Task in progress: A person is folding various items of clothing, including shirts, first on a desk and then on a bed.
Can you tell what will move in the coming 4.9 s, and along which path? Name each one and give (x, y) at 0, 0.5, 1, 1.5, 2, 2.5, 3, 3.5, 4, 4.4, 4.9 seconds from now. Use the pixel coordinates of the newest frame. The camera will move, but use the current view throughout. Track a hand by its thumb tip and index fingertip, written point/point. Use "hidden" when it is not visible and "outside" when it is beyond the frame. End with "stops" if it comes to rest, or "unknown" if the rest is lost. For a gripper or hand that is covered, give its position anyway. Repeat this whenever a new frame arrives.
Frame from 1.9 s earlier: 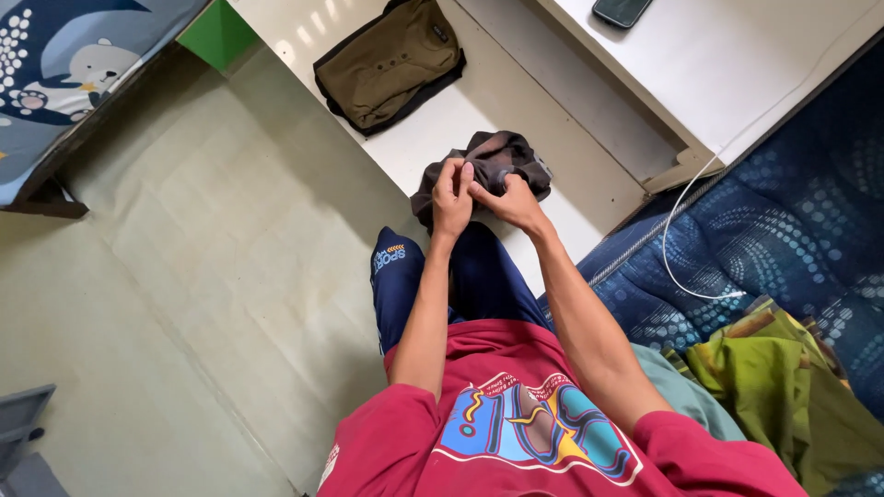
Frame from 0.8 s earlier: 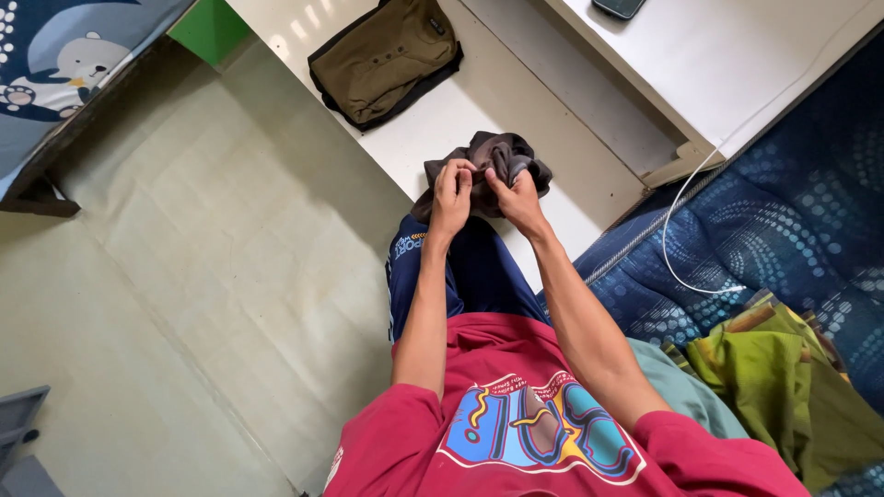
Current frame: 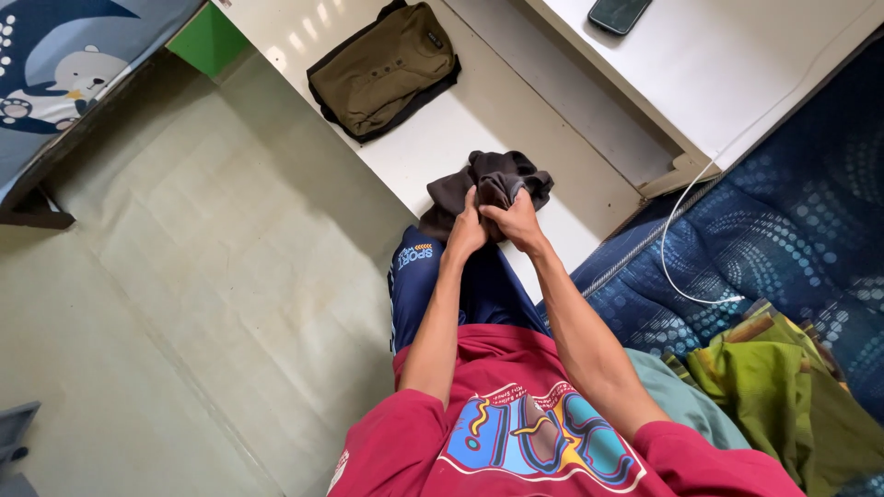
dark gray printed t-shirt: (489, 186) (494, 193) (496, 189) (504, 188) (508, 194) (506, 189) (506, 187) (501, 193) (502, 198) (506, 184) (505, 176)
left hand: (487, 222)/(473, 188) (467, 178)/(471, 187) (514, 223)/(504, 199) (497, 202)/(500, 199) (476, 179)/(480, 182) (487, 177)/(488, 177) (469, 169)/(462, 158) (491, 229)/(499, 194) (506, 190)/(508, 186) (464, 163)/(457, 152) (484, 162)/(490, 161)
right hand: (480, 206)/(490, 189) (502, 192)/(501, 203) (515, 181)/(507, 185) (503, 193)/(516, 175) (519, 179)/(524, 165) (524, 177)/(528, 162) (560, 166)/(526, 164) (562, 174)/(527, 164) (519, 191)/(514, 172) (522, 175)/(524, 152) (506, 175)/(501, 162)

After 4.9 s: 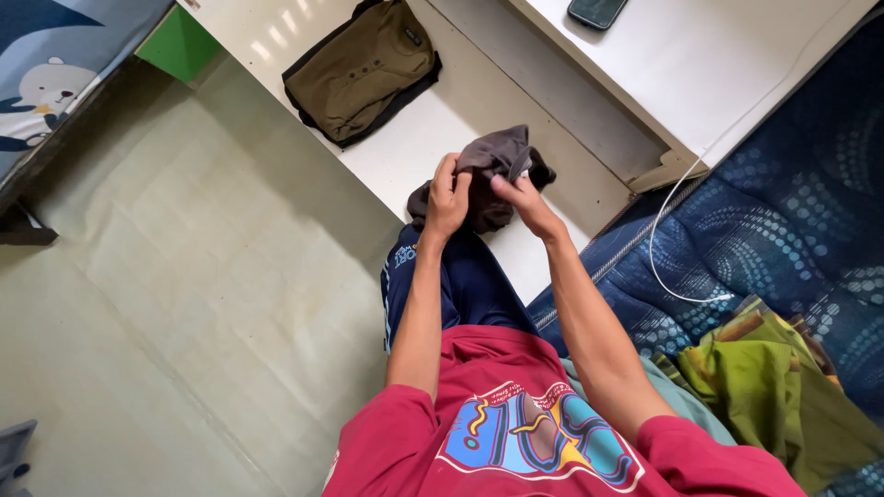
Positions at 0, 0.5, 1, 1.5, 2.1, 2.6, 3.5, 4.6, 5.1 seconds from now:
dark gray printed t-shirt: (486, 177) (478, 181) (470, 184) (474, 184) (472, 184) (482, 185) (479, 199) (465, 181) (466, 174)
left hand: (464, 164)/(471, 162) (474, 171)/(454, 160) (493, 193)/(476, 202) (483, 225)/(464, 157) (484, 179)/(450, 154) (481, 191)/(473, 190) (421, 169)/(418, 170) (471, 208)/(462, 193) (467, 191)/(473, 177)
right hand: (487, 176)/(482, 161) (491, 153)/(476, 172) (514, 151)/(485, 168) (506, 148)/(487, 179) (485, 182)/(484, 162) (512, 166)/(507, 163) (518, 153)/(532, 179) (485, 169)/(489, 196) (466, 195)/(476, 171)

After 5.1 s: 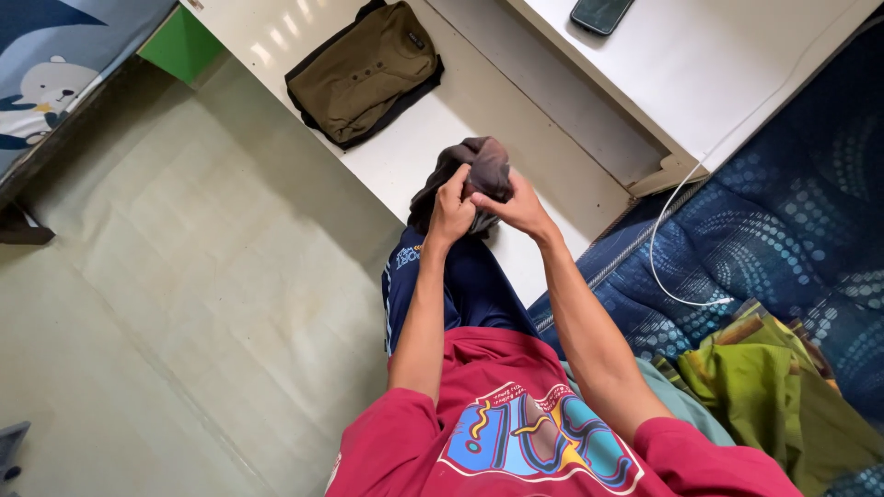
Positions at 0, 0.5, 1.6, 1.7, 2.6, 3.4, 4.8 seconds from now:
left hand: (470, 194)/(477, 181) (496, 209)/(483, 190) (484, 192)/(484, 192) (480, 187)/(482, 188) (488, 204)/(485, 209) (489, 199)/(482, 196) (386, 185)/(379, 189)
right hand: (470, 199)/(480, 175) (508, 161)/(503, 194) (490, 175)/(485, 180) (482, 189)/(486, 186) (494, 174)/(496, 171) (505, 207)/(508, 172) (533, 167)/(531, 169)

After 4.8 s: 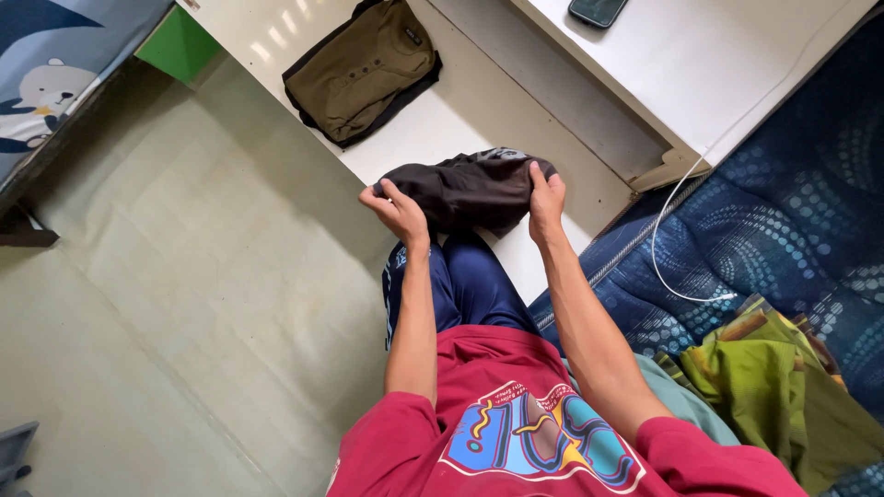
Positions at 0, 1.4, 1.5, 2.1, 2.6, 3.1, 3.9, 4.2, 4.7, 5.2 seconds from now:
dark gray printed t-shirt: (467, 191) (463, 192) (466, 187) (473, 183) (480, 179) (478, 180) (486, 178) (499, 180) (497, 180) (504, 185)
left hand: (386, 184)/(378, 187) (452, 178)/(458, 176) (440, 175)/(445, 172) (451, 176)/(454, 184) (480, 174)/(483, 168) (505, 204)/(482, 181) (488, 194)/(469, 181) (486, 197)/(485, 185) (492, 200)/(502, 160) (446, 195)/(451, 191)
right hand: (532, 163)/(531, 165) (477, 185)/(486, 176) (491, 191)/(491, 186) (505, 173)/(517, 164) (480, 216)/(488, 184) (506, 202)/(501, 178) (526, 171)/(513, 169) (552, 178)/(546, 177) (531, 182)/(519, 190) (570, 201)/(557, 202)

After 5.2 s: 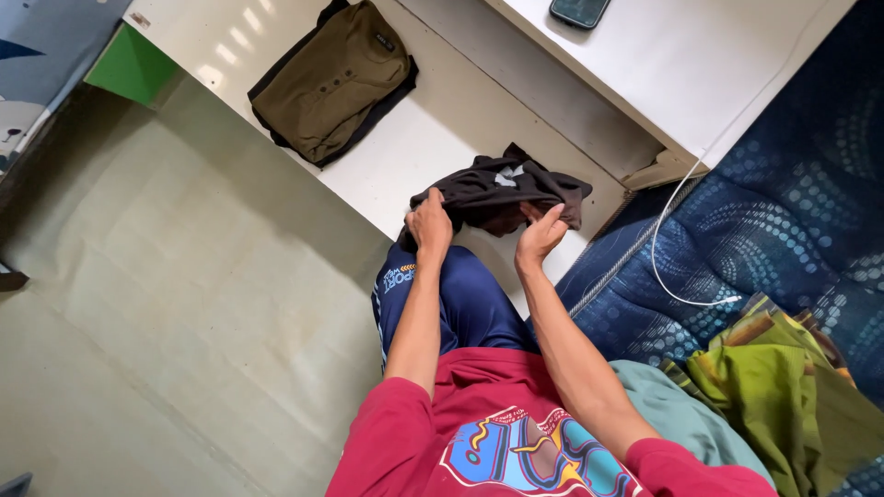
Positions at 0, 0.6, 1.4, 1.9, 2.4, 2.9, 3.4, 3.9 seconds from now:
dark gray printed t-shirt: (495, 193) (501, 195) (476, 198) (450, 193) (455, 202) (431, 209) (419, 243) (410, 257)
left hand: (435, 208)/(440, 203) (454, 222)/(455, 193) (413, 213)/(405, 187) (418, 190)/(420, 214) (391, 186)/(410, 202) (370, 171)/(383, 197) (340, 175)/(356, 199) (328, 193)/(320, 211)
right hand: (563, 206)/(550, 207) (487, 194)/(483, 209) (503, 202)/(503, 206) (483, 209)/(486, 211) (515, 236)/(487, 234) (484, 243)/(478, 243) (483, 294)/(473, 278) (492, 346)/(474, 337)

